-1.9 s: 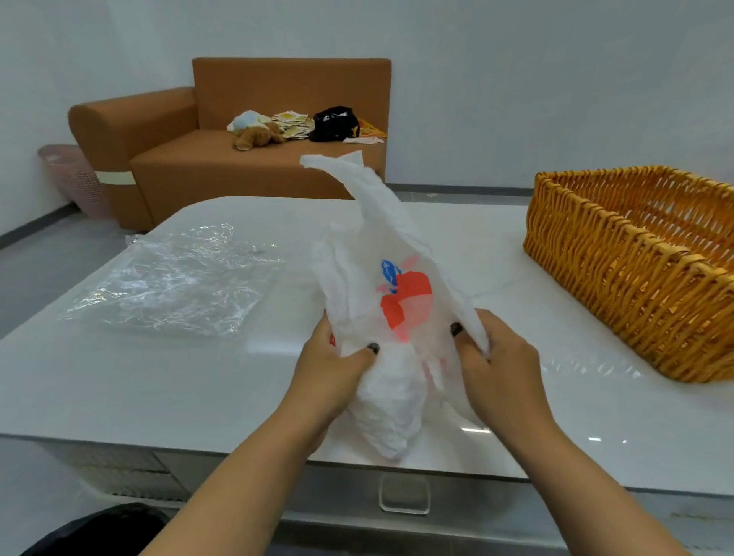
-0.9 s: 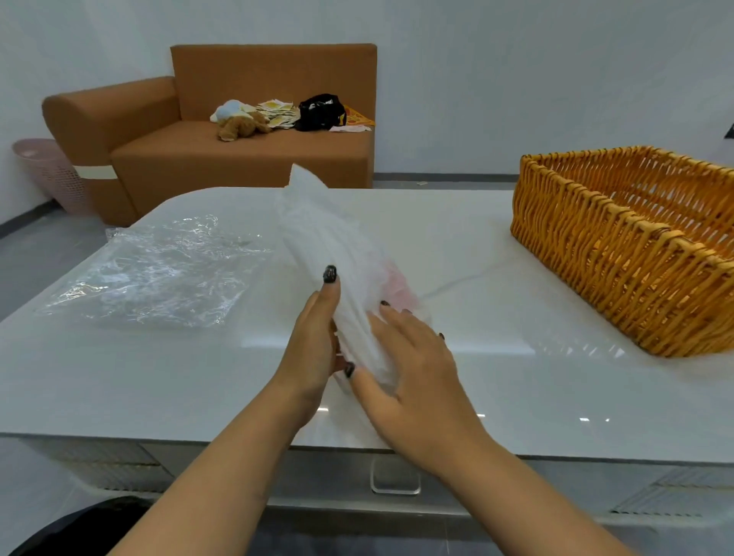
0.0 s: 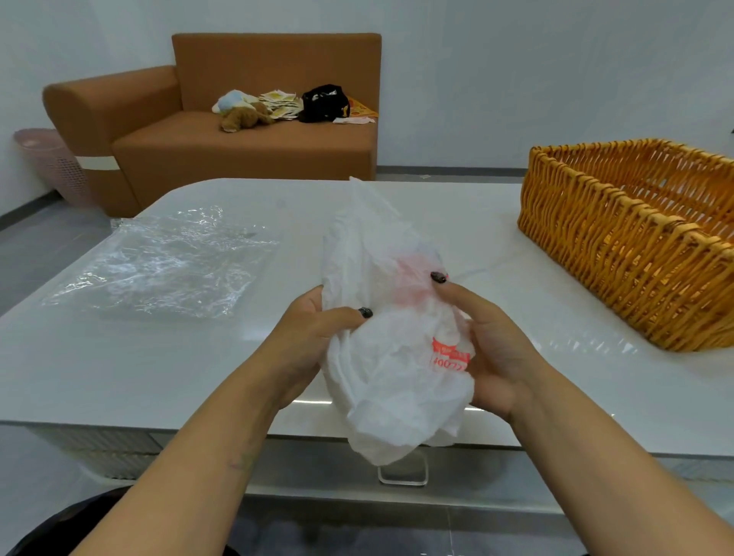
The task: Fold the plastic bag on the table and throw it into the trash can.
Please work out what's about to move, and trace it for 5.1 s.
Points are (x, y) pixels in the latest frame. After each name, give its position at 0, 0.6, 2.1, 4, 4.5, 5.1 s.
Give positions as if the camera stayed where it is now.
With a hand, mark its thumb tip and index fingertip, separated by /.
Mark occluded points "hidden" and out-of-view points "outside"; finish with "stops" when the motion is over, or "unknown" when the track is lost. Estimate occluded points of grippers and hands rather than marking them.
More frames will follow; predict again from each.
white plastic bag with red print: (392, 332) (454, 241) (417, 328) (376, 346) (365, 359) (372, 327)
left hand: (366, 318)/(375, 296) (383, 277)/(384, 248) (369, 317)/(397, 308) unknown
right hand: (421, 291)/(393, 297) (462, 270)/(463, 278) (445, 293)/(454, 276) (427, 318)/(410, 315) (419, 342)/(385, 313) (399, 313)/(400, 288)

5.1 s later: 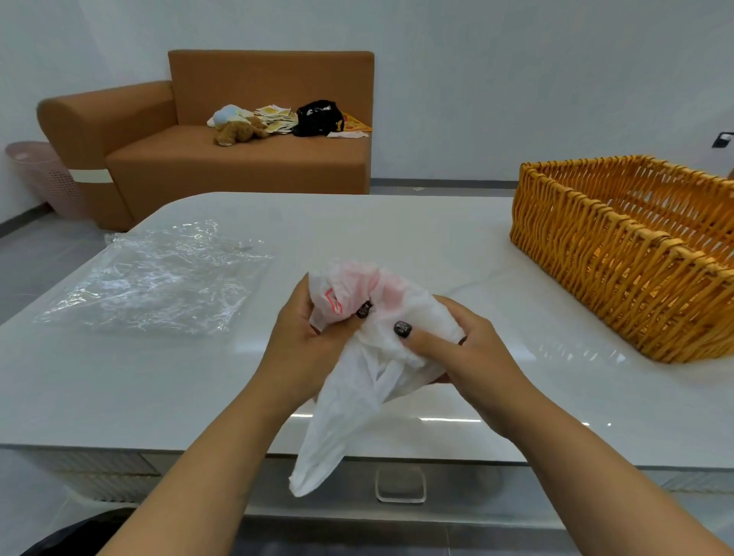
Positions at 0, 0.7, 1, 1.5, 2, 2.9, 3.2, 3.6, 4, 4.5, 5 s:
white plastic bag with red print: (369, 344) (353, 335) (358, 317) (366, 312) (338, 311) outside outside outside outside outside outside
black-lined trash can: (75, 536) (75, 536) (75, 536) (75, 536) (75, 536) (75, 536) (75, 536) (75, 536) (75, 536) (75, 536) outside
left hand: (368, 306)/(357, 280) (337, 281)/(376, 295) (342, 300)/(362, 294) (338, 302)/(390, 297) (355, 310)/(367, 298) (61, 489)/(44, 485) outside outside outside outside outside
right hand: (396, 330)/(397, 304) (391, 365)/(367, 319) (382, 323)/(413, 283) (413, 345)/(398, 337) (372, 341)/(401, 318) (136, 530)/(131, 484) (156, 554)/(142, 511) (188, 539)/(176, 507) (172, 552)/(156, 523) (184, 552)/(167, 523) outside/(180, 535)

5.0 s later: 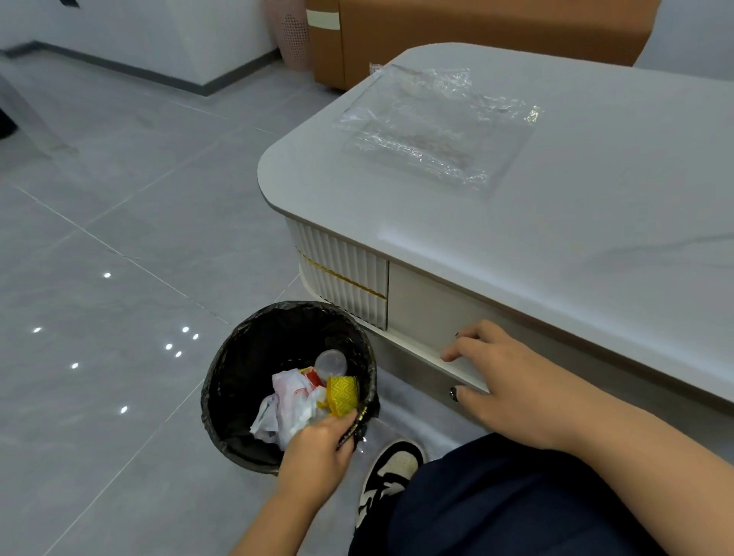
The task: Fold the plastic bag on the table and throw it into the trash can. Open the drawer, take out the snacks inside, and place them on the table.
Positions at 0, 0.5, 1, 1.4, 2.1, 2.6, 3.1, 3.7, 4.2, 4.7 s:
black-lined trash can: (289, 386) (347, 344) stops
white table drawer: (625, 395) (625, 395) (625, 395) (626, 419) (654, 453) (647, 508) (643, 548) outside outside outside
pink jelly cup: hidden hidden hidden hidden hidden hidden outside outside outside (652, 499)
red snack packets: hidden hidden hidden hidden hidden (505, 349) (505, 349) (518, 414) (503, 425) (517, 423)
left hand: (350, 433)/(360, 411) (426, 310)/(438, 292) (667, 366)/(679, 352) (673, 376)/(693, 366) (653, 410)/(658, 385) (653, 471)/(645, 463) (525, 410)/(520, 336) (458, 425)/(475, 357) (452, 411)/(464, 361) (476, 393)/(464, 382)
right hand: (450, 380)/(432, 349) (592, 346)/(566, 308) outside (622, 463)/(608, 411) (707, 452)/(680, 423) (729, 535)/(695, 496) outside/(700, 549) outside (567, 507)/(552, 426) (587, 498)/(584, 479)

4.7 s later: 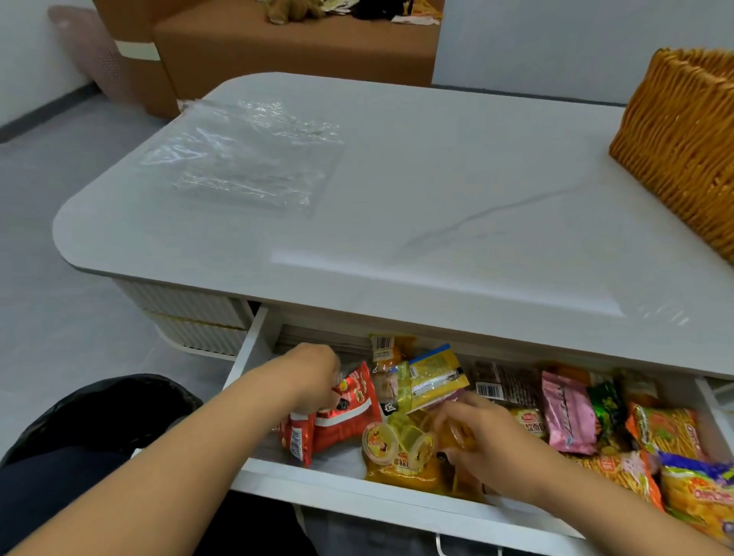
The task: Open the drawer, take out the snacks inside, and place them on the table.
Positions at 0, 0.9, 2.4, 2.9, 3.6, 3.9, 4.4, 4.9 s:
pink jelly cup: (453, 433) (509, 244) (518, 241) stops
orange jelly cup: hidden (543, 216) (518, 210) stops
pair of yellow-green jelly cups: (397, 443) (397, 443) (472, 219) (458, 223) (439, 223) stops
green and orange jelly cup pair: (486, 412) (486, 412) (486, 412) (486, 412) (499, 357) (506, 329) (519, 274) (532, 258)
handful of pink, orange and green jelly cups: hidden (448, 428) (448, 428) (448, 428) (448, 428) (428, 422) (430, 426) (442, 422)
left hand: (336, 394)/(327, 388) (336, 370)/(334, 344) (481, 228)/(481, 198) (461, 228)/(461, 186) (404, 398)/(422, 381) (398, 426)/(421, 387) (399, 431)/(432, 387) (427, 427)/(446, 393)
right hand: (438, 449)/(431, 435) (532, 210)/(552, 192) (511, 257)/(538, 219) (524, 257)/(527, 256) (454, 410)/(439, 375) (466, 403)/(439, 380) (511, 270)/(509, 223) (571, 228)/(558, 232)

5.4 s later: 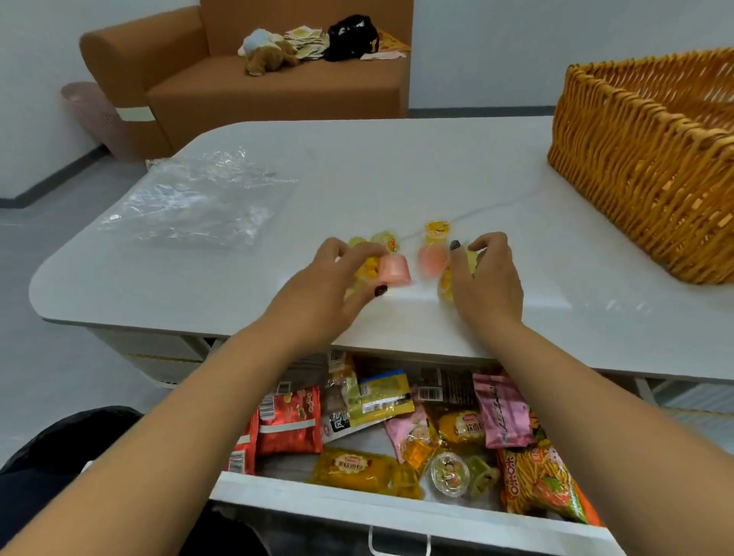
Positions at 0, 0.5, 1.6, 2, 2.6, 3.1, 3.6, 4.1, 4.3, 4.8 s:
pink jelly cup: (432, 258) (429, 232) (418, 201) stops
pair of yellow-green jelly cups: (374, 242) (388, 207) (389, 199) stops
green and orange jelly cup pair: (455, 275) (448, 234) (453, 211) stops
handful of pink, orange and green jelly cups: (382, 269) (399, 234) (400, 223) stops
pink snack packet: (502, 410) (502, 410) (502, 410) (486, 399) (481, 405) (447, 418) (595, 237) stops
orange snack packet: (541, 481) (541, 481) (541, 481) (514, 480) (508, 475) (506, 485) (543, 258) (536, 220) (539, 211) (539, 211)
red snack packets: (275, 426) (275, 426) (275, 426) (288, 415) (291, 424) (286, 439) (295, 444) (338, 419) (434, 336) (550, 195)
left hand: (382, 283)/(387, 247) (409, 249)/(395, 200) (389, 344)/(392, 284) (290, 443)/(291, 372) (279, 438)/(280, 415) (284, 433)/(283, 429) (296, 420)/(300, 424) (351, 394)/(354, 407) (437, 296)/(406, 325) (546, 124)/(525, 150)
right hand: (460, 244)/(474, 247) (447, 212)/(459, 230) (492, 437)/(466, 423) (486, 473)/(476, 381) (474, 419)/(474, 376) (449, 426)/(435, 400) (594, 251)/(600, 234) (532, 267)/(538, 256) (532, 256)/(552, 244) (531, 257)/(547, 248)

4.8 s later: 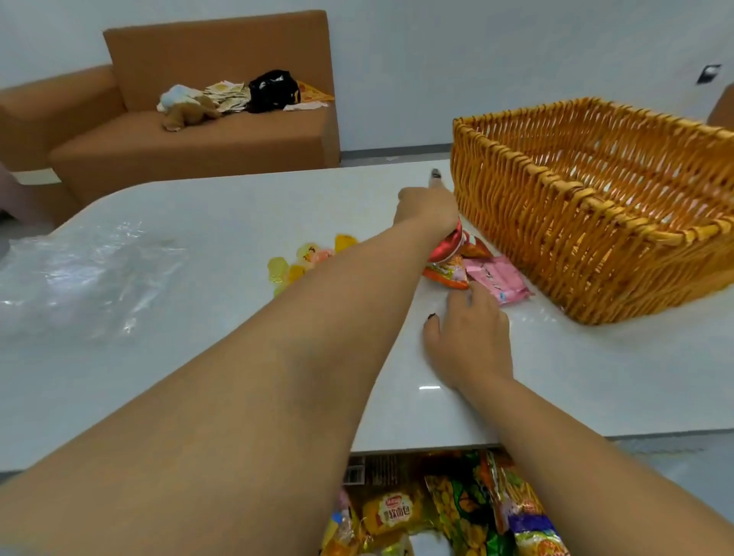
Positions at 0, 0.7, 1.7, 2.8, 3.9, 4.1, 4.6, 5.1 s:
yellow-blue and white snack sachets: (282, 522) (282, 522) (293, 543) (235, 509) (268, 343) (323, 239) (419, 254) (419, 254)
yellow wrapped cake: outside outside outside outside (292, 318) (304, 320) stops
pair of amber jelly cups: outside outside outside outside (415, 299) (405, 287) (391, 295) (391, 295)
left hand: (430, 179)/(419, 203) (317, 343)/(346, 365) outside/(288, 495) (241, 518)/(248, 491) (265, 340)/(264, 332) (317, 247)/(327, 237) (406, 205)/(382, 179) (366, 449)/(387, 440)
right hand: (437, 313)/(454, 300) (441, 323)/(444, 291) outside/(309, 549) outside/(239, 544) (403, 315)/(433, 266) (414, 317)/(424, 274) (412, 316)/(406, 308) (416, 345)/(410, 342)

